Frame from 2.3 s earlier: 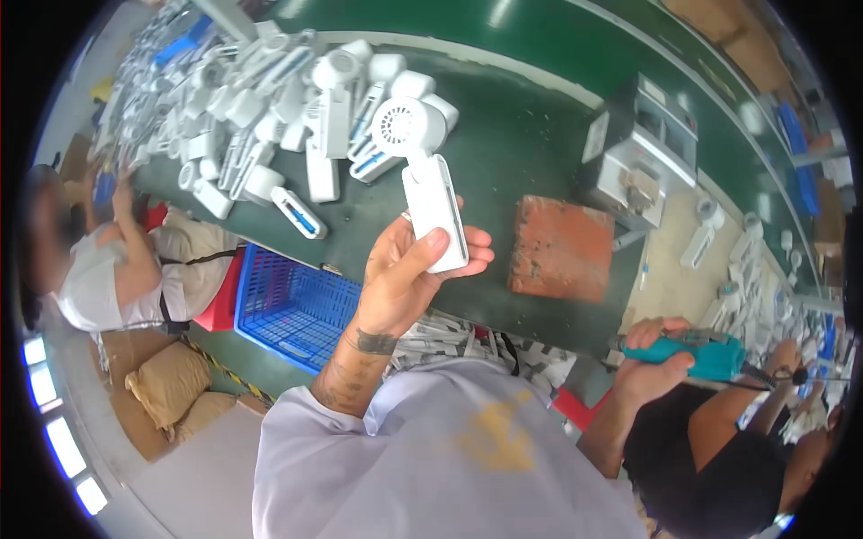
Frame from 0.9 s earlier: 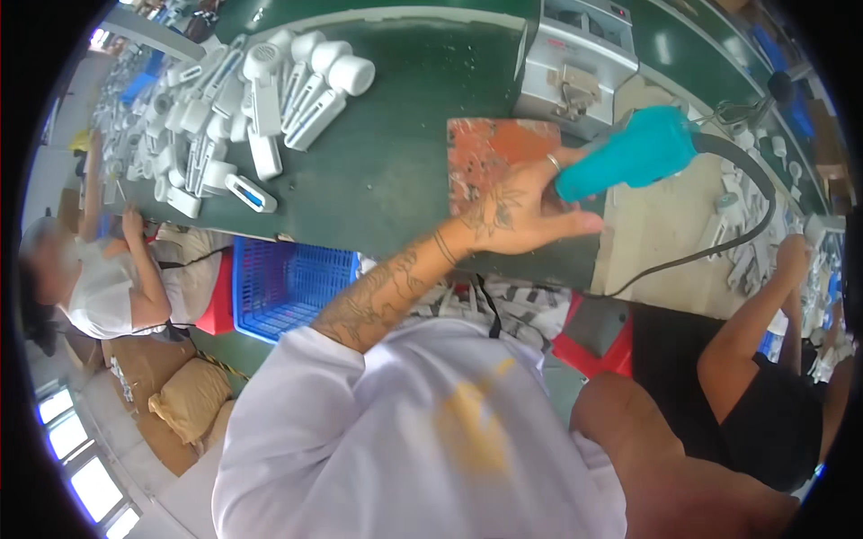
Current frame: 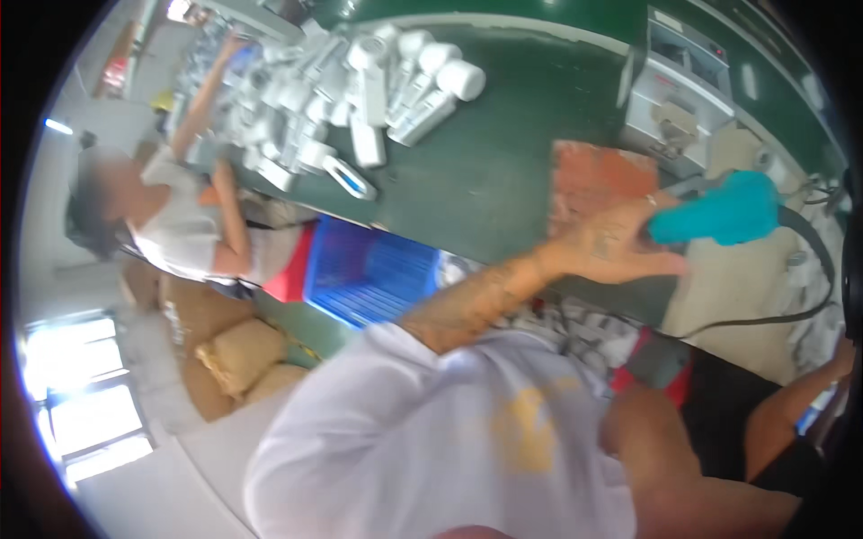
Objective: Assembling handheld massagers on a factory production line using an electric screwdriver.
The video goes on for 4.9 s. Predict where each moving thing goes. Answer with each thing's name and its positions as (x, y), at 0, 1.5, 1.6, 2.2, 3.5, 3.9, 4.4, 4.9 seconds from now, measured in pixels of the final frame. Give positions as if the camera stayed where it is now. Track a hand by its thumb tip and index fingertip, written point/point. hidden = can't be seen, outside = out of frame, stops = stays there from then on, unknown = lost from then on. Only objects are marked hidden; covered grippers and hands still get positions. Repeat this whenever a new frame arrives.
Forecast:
teal electric screwdriver: (715, 216) (755, 357) (758, 355) (797, 181) (703, 131) (771, 140) (741, 114) (749, 182)
white handheld massager: hidden (763, 194) (765, 202) (657, 220) (631, 190) (661, 202) (649, 200) (649, 202)
left hand: (680, 277)/(685, 222) (760, 207)/(754, 187) (761, 212)/(756, 190) (650, 230)/(659, 199) (641, 210)/(642, 178) (652, 208)/(655, 179) (641, 202)/(649, 176) (637, 205)/(652, 179)
right hand: (610, 510)/(625, 476) (734, 351)/(746, 326) (737, 353)/(747, 326) (795, 164)/(754, 131) (679, 130)/(674, 146) (746, 110)/(717, 106) (723, 97)/(701, 106) (735, 169)/(704, 161)

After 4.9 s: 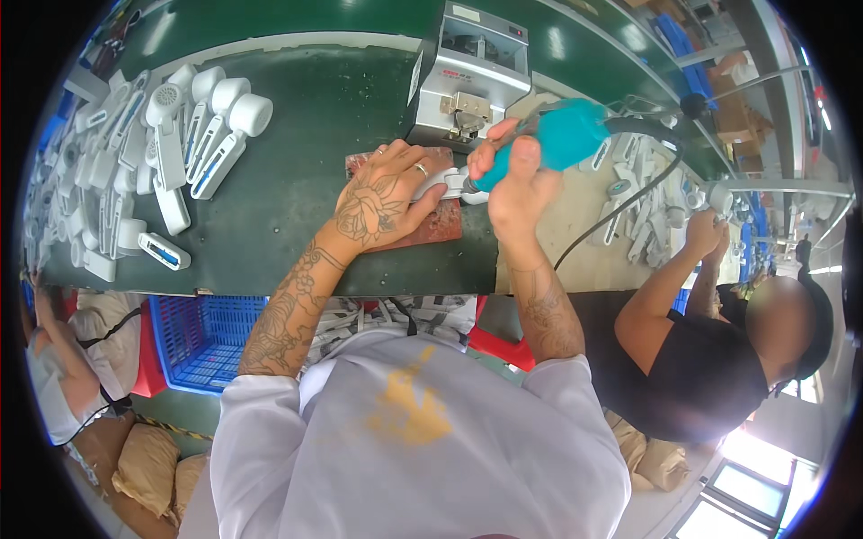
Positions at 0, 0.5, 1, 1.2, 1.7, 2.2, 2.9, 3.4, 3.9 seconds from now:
teal electric screwdriver: (546, 143) (552, 159) (590, 294) (561, 283) (573, 311) (585, 277) (582, 130) (513, 85) (537, 79)
white handheld massager: hidden hidden hidden (584, 138) (563, 136) (509, 199) (449, 196) stops
left hand: (434, 191)/(444, 162) (441, 205)/(443, 176) (111, 157)/(103, 141) (126, 113)/(113, 97) (567, 154)/(550, 131) (486, 214)/(492, 192) (444, 197)/(442, 174) (451, 205)/(447, 176) (448, 205)/(446, 173)
right hand: (528, 137)/(495, 134) (554, 157)/(515, 146) (594, 299)/(546, 263) (549, 305)/(511, 259) (553, 333)/(528, 284) (580, 300)/(538, 255) (581, 124)/(528, 96) (500, 74)/(481, 81) (513, 69)/(491, 73)

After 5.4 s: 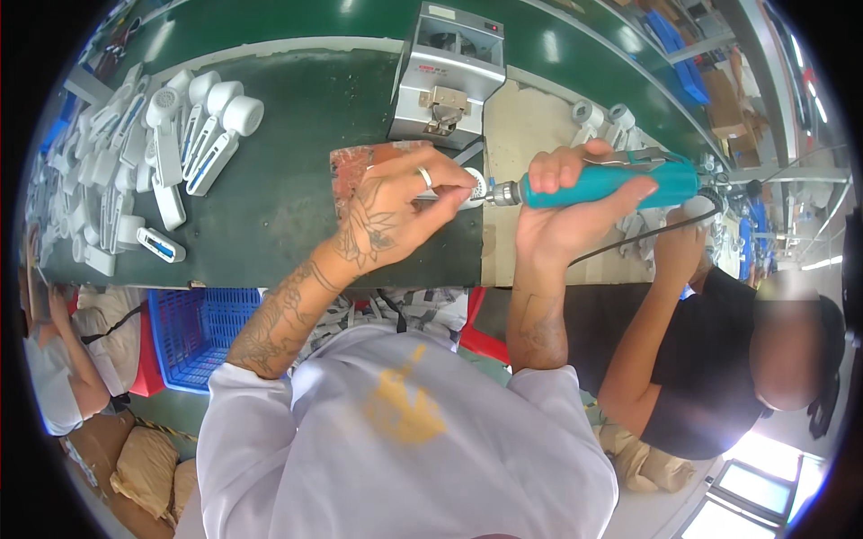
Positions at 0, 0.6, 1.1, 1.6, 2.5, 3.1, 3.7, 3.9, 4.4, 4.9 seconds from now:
teal electric screwdriver: (604, 185) (587, 184) (579, 182) (578, 183) (529, 215) (523, 207) (556, 77) (552, 70) (590, 182) (577, 186)
left hand: (456, 191)/(464, 180) (453, 220)/(459, 206) (437, 217)/(438, 206) (432, 220)/(440, 214) (431, 172)/(445, 189) (432, 194)/(435, 204) (396, 189)/(404, 193) (397, 201)/(400, 193) (445, 229)/(444, 214) (445, 236)/(438, 219)
right hand: (657, 191)/(586, 141) (644, 188)/(563, 146) (638, 181)/(557, 144) (628, 182)/(550, 150) (451, 202)/(457, 179) (444, 203)/(451, 192) (500, 67)/(505, 64) (515, 57)/(520, 49) (635, 161)/(567, 124) (634, 169)/(560, 133)

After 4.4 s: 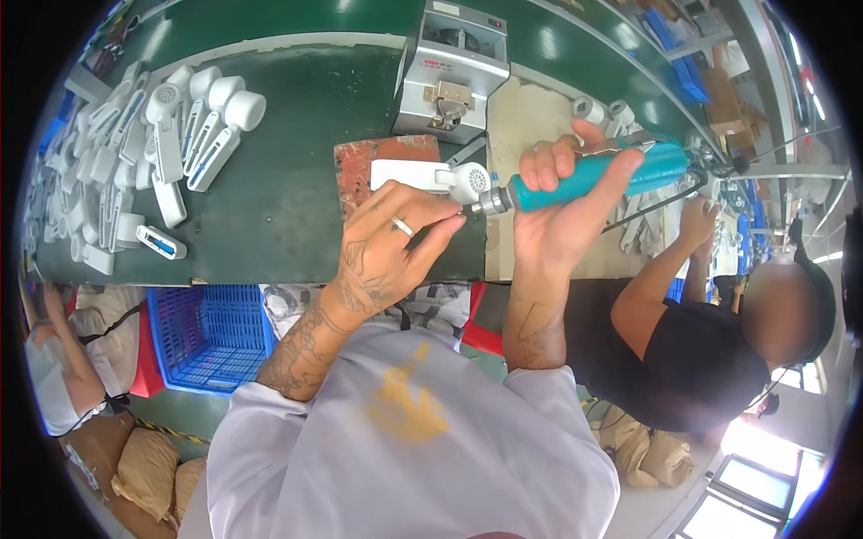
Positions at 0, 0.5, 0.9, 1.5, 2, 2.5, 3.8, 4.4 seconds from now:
teal electric screwdriver: (596, 177) (583, 181) (580, 180) (545, 74) (525, 81) (560, 140) (592, 172) (578, 172)
left hand: (453, 222)/(453, 208) (453, 230)/(446, 213) (452, 231)/(450, 216) (421, 198)/(428, 181) (425, 184)/(422, 174) (444, 200)/(438, 177) (437, 246)/(437, 234) (424, 234)/(431, 222)
right hand: (640, 157)/(574, 121) (639, 165)/(567, 129) (638, 185)/(556, 133) (526, 54)/(499, 57) (503, 61)/(476, 75) (614, 130)/(531, 105) (664, 168)/(586, 127) (649, 165)/(558, 130)

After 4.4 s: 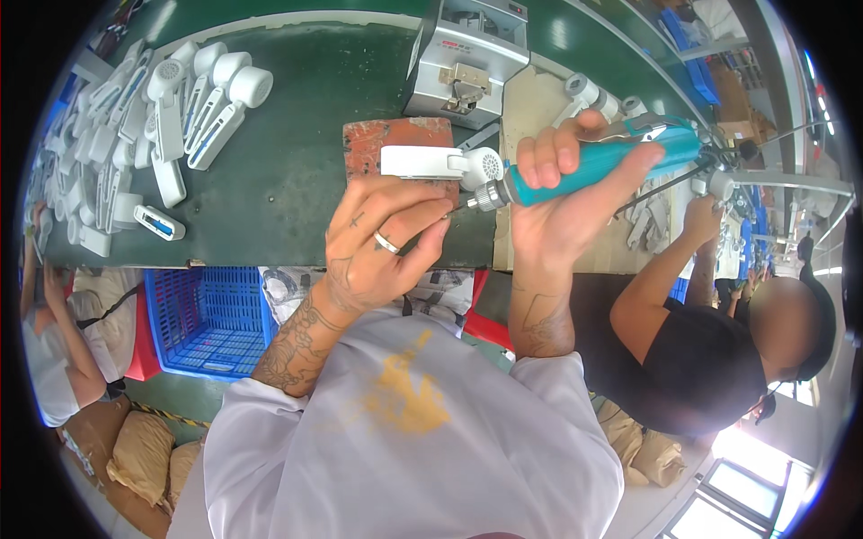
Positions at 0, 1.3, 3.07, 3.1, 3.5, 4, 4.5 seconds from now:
teal electric screwdriver: (601, 163) (595, 171) (544, 127) (546, 125) (550, 131) (572, 248) (611, 174)
white handheld massager: (440, 163) (440, 163) (439, 166) (439, 165) (443, 164) (457, 188) (456, 190)
left hand: (436, 218)/(446, 205) (454, 217)/(455, 197) (438, 165)/(439, 148) (438, 165)/(439, 148) (441, 167)/(446, 143) (446, 205)/(456, 176) (447, 192)/(439, 176)
right hand: (673, 162)/(583, 119) (657, 173)/(573, 125) (518, 116)/(492, 122) (518, 117)/(492, 124) (527, 131)/(502, 135) (554, 261)/(527, 216) (626, 193)/(561, 124)

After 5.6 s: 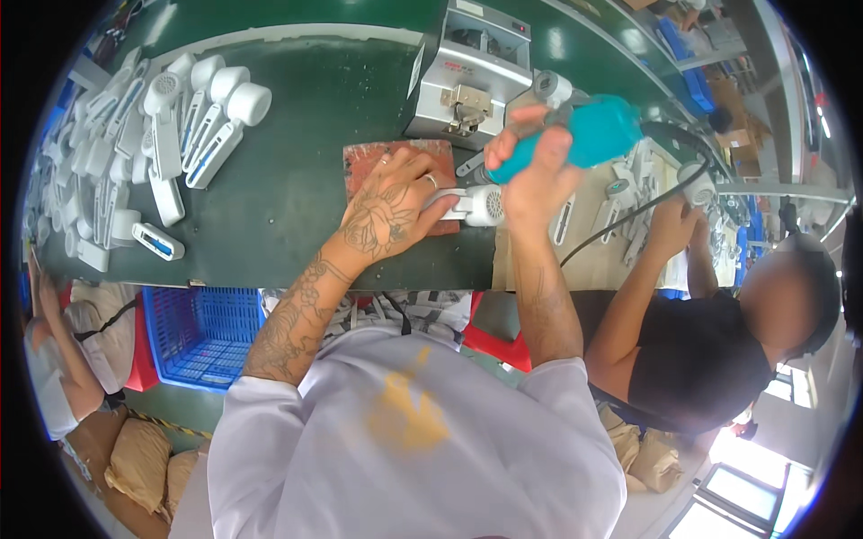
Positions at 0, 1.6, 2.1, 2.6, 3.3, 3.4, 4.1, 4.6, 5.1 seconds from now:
teal electric screwdriver: (569, 139) (583, 290) (569, 305) (581, 278) (539, 75) (537, 73) (536, 128) (550, 105) (537, 96)
white handheld massager: (564, 213) hidden (569, 198) (519, 215) (443, 189) stops
left hand: (449, 202)/(438, 191) (89, 138)/(70, 138) (570, 224)/(549, 199) (499, 225)/(496, 203) (444, 203)/(439, 168) (445, 203)/(438, 168) (444, 204)/(435, 166) (445, 200)/(435, 166) (434, 189)/(436, 161)
right hand: (553, 121)/(514, 118) (570, 300)/(544, 259) (540, 315)/(533, 279) (558, 286)/(547, 251) (523, 62)/(496, 68) (519, 59)/(493, 70) (518, 117)/(489, 121) (530, 82)/(501, 87) (532, 78)/(497, 86)

